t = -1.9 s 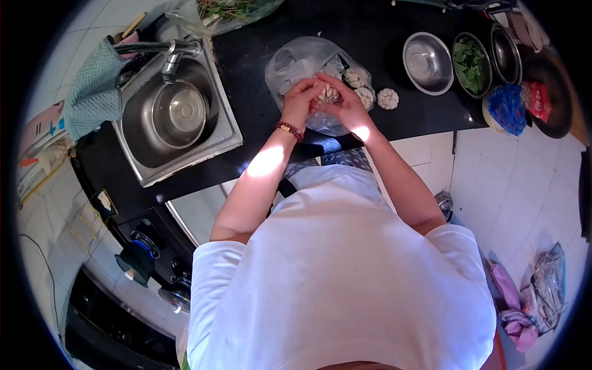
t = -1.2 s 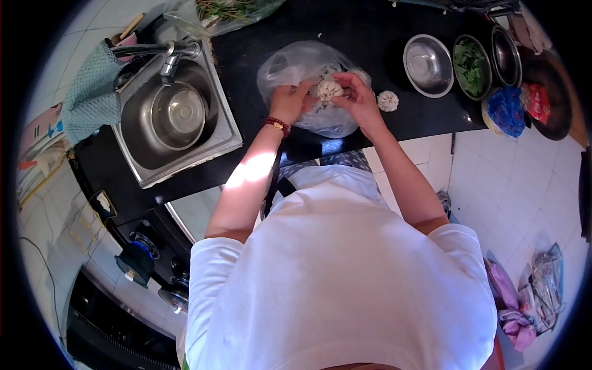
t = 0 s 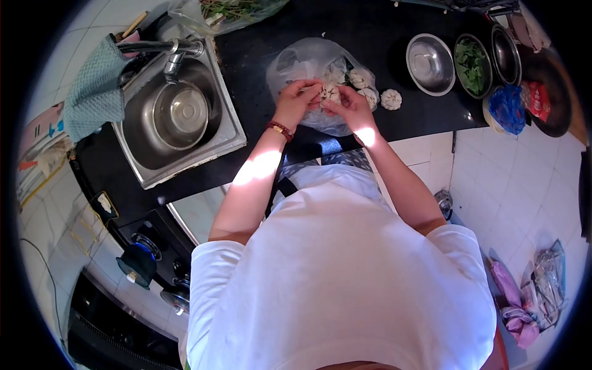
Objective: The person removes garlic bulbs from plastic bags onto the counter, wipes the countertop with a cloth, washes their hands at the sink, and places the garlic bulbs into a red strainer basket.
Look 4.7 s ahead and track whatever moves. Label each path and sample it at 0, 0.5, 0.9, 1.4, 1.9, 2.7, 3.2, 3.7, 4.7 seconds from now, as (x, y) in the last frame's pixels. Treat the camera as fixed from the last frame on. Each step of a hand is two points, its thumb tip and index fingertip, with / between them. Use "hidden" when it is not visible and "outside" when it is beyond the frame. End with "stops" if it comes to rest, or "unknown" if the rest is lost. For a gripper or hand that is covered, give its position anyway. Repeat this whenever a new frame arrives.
white garlic bulb: (329, 93) (326, 94) (323, 92) (332, 88) (324, 98) (327, 96) (377, 98) (372, 104) (361, 117)
white garlic bulb: (368, 97) (368, 97) (368, 97) (368, 97) (368, 97) (368, 97) (368, 97) (368, 99) (363, 85)
left hand: (320, 88)/(321, 82) (326, 89)/(326, 85) (315, 78)/(317, 79) (322, 84)/(322, 82) (331, 97)/(334, 89) (326, 88)/(324, 81) (325, 96)/(331, 81) (299, 87)/(302, 76) (346, 102)/(348, 74)
right hand: (324, 105)/(327, 90) (323, 108)/(327, 91) (325, 100)/(325, 84) (328, 94)/(333, 81) (332, 87)/(332, 80) (315, 104)/(327, 81) (366, 97)/(374, 91) (364, 112)/(367, 92) (353, 96)/(359, 79)

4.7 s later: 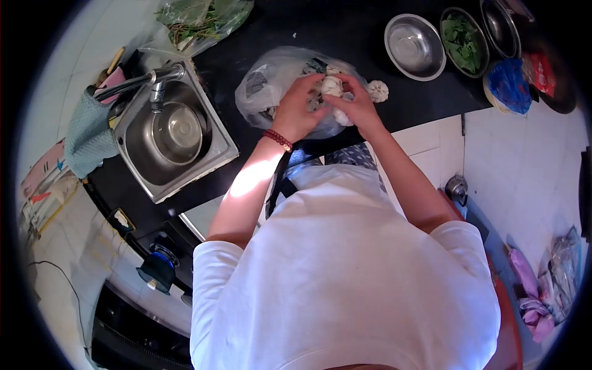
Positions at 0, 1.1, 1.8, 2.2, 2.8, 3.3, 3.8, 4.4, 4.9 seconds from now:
white garlic bulb: (342, 117) (325, 111) (328, 107) (322, 110) (328, 107) (323, 106) (327, 105) (322, 109) (321, 111)
white garlic bulb: (331, 86) (312, 82) (307, 87) (305, 86) (309, 83) (304, 82) (311, 80) (312, 82) (306, 83)
left hand: (322, 104)/(320, 75) (298, 83)/(299, 76) (296, 82)/(295, 75) (297, 79)/(298, 73) (303, 82)/(305, 84) (291, 79)/(293, 79) (295, 79)/(296, 78) (301, 81)/(312, 85) (305, 87)/(305, 85)
right hand: (329, 96)/(335, 77) (311, 87)/(311, 78) (316, 82)/(310, 74) (311, 85)/(305, 73) (322, 81)/(319, 79) (314, 82)/(308, 78) (318, 82)/(314, 77) (317, 82)/(312, 79) (314, 82)/(313, 74)

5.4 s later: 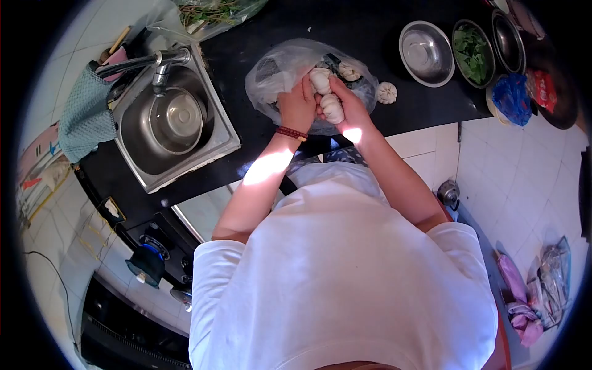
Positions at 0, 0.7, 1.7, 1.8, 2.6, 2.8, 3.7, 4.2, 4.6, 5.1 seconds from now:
white garlic bulb: (332, 108) (408, 118) (408, 105) stops
white garlic bulb: (321, 80) (417, 99) (414, 87) stops
white garlic bulb: (350, 71) (350, 71) (350, 71) (350, 71) (345, 78) (344, 79) (379, 67) (374, 57) stops
clear plastic bag with garlic skins: (307, 84) (307, 84) (307, 84) (307, 84) (307, 84) (307, 84) (312, 86) (311, 72) (308, 46) (329, 55)
left hand: (309, 75)/(312, 67) (318, 91)/(317, 81) (305, 28)/(304, 24) (311, 20)/(308, 17) (327, 84)/(326, 70) (342, 103)/(335, 93) (347, 152)/(351, 144) (342, 124)/(349, 114) (280, 110)/(270, 96) (281, 127)/(279, 121)
right hand: (333, 79)/(320, 77) (418, 97)/(424, 95) (382, 104)/(384, 92) (358, 108)/(355, 94) (356, 88)/(351, 69) (351, 88)/(348, 66) (379, 74)/(381, 53) (344, 123)/(354, 78) (316, 58)/(311, 46) (350, 67)/(342, 56)

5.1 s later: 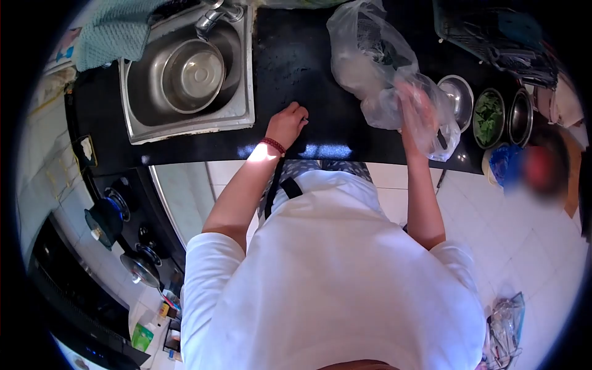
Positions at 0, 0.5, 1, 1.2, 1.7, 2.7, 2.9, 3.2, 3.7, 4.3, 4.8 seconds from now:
clear plastic bag with garlic skins: (384, 76) (400, 78) (408, 79) (410, 84) (448, 86) (325, 73) (323, 55) (311, 72) (307, 74) (300, 57) (306, 54)
clear plastic bag of green stems: (296, 3) (296, 3) outside outside (299, 36) (246, 74) (285, 40) stops
left hand: (305, 122)/(305, 116) (297, 79)/(295, 79) outside (262, 0)/outside (318, 110)/(312, 105) (297, 137)/(278, 77) (298, 122)/(286, 86) (280, 95)/(280, 83) (294, 93)/(278, 90) (265, 37)/(258, 58) (271, 53)/(256, 69)
right hand: (407, 96)/(401, 84) (414, 106)/(416, 97) (421, 114)/(422, 105) (424, 116)/(423, 106) (463, 122)/(462, 107) (327, 80)/(317, 67) (301, 76)/(296, 65) (336, 66)/(333, 52) (347, 36)/(352, 40) (376, 70)/(387, 63) (355, 61)/(358, 60)

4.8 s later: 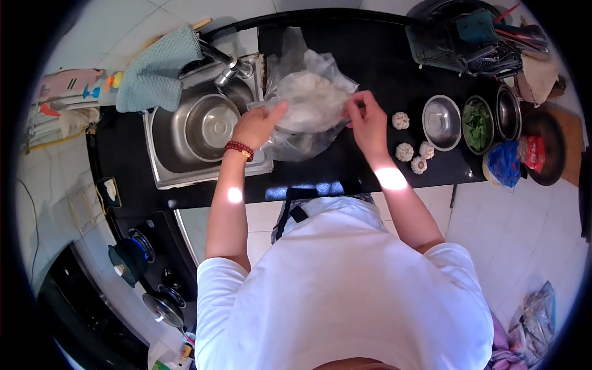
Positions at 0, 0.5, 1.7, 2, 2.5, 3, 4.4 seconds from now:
clear plastic bag with garlic skins: (310, 104) (312, 104) (328, 99) (326, 101) (331, 111) (320, 108) (324, 103)
left hand: (283, 107)/(271, 120) (297, 122)/(280, 110) (306, 136)/(301, 122) (264, 108)/(275, 98) (305, 132)/(306, 127) (344, 122)/(341, 96) (324, 116)/(318, 99)
right hand: (348, 105)/(351, 103) (347, 102)/(335, 102) (351, 111)/(350, 101) (358, 122)/(352, 103) (356, 108)/(353, 97) (351, 112)/(348, 105) (359, 100)/(360, 94)

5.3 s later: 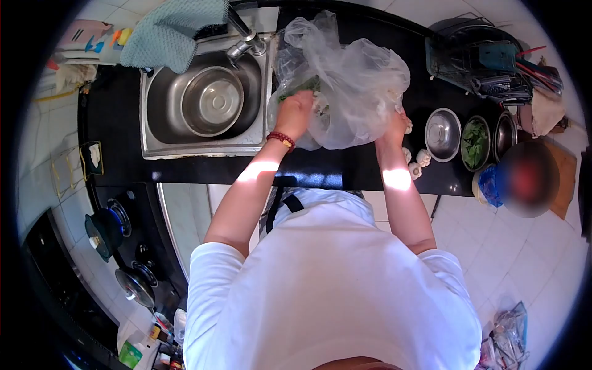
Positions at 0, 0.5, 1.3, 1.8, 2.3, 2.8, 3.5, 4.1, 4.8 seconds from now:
clear plastic bag with garlic skins: (359, 92) (359, 88) (358, 91) (354, 92) (355, 92) (354, 93) (357, 92) (362, 88) (375, 113)
clear plastic bag of green stems: (298, 88) (298, 88) (298, 88) (298, 88) (298, 88) (298, 88) (298, 88) (298, 88) (311, 99)
left hand: (313, 92)/(314, 102) (311, 92)/(315, 89) (312, 93)/(319, 98) (312, 94)/(316, 104) (318, 104)/(318, 96) (315, 98)/(315, 93) (312, 95)/(315, 103) (315, 107)/(313, 90) (313, 140)/(315, 138)
right hand: (385, 100)/(388, 95) (386, 99)/(388, 93) (381, 101)/(384, 95) (382, 99)/(383, 93) (380, 97)/(382, 93) (380, 100)/(382, 94) (379, 98)/(382, 92) (381, 100)/(384, 94) (389, 119)/(381, 109)

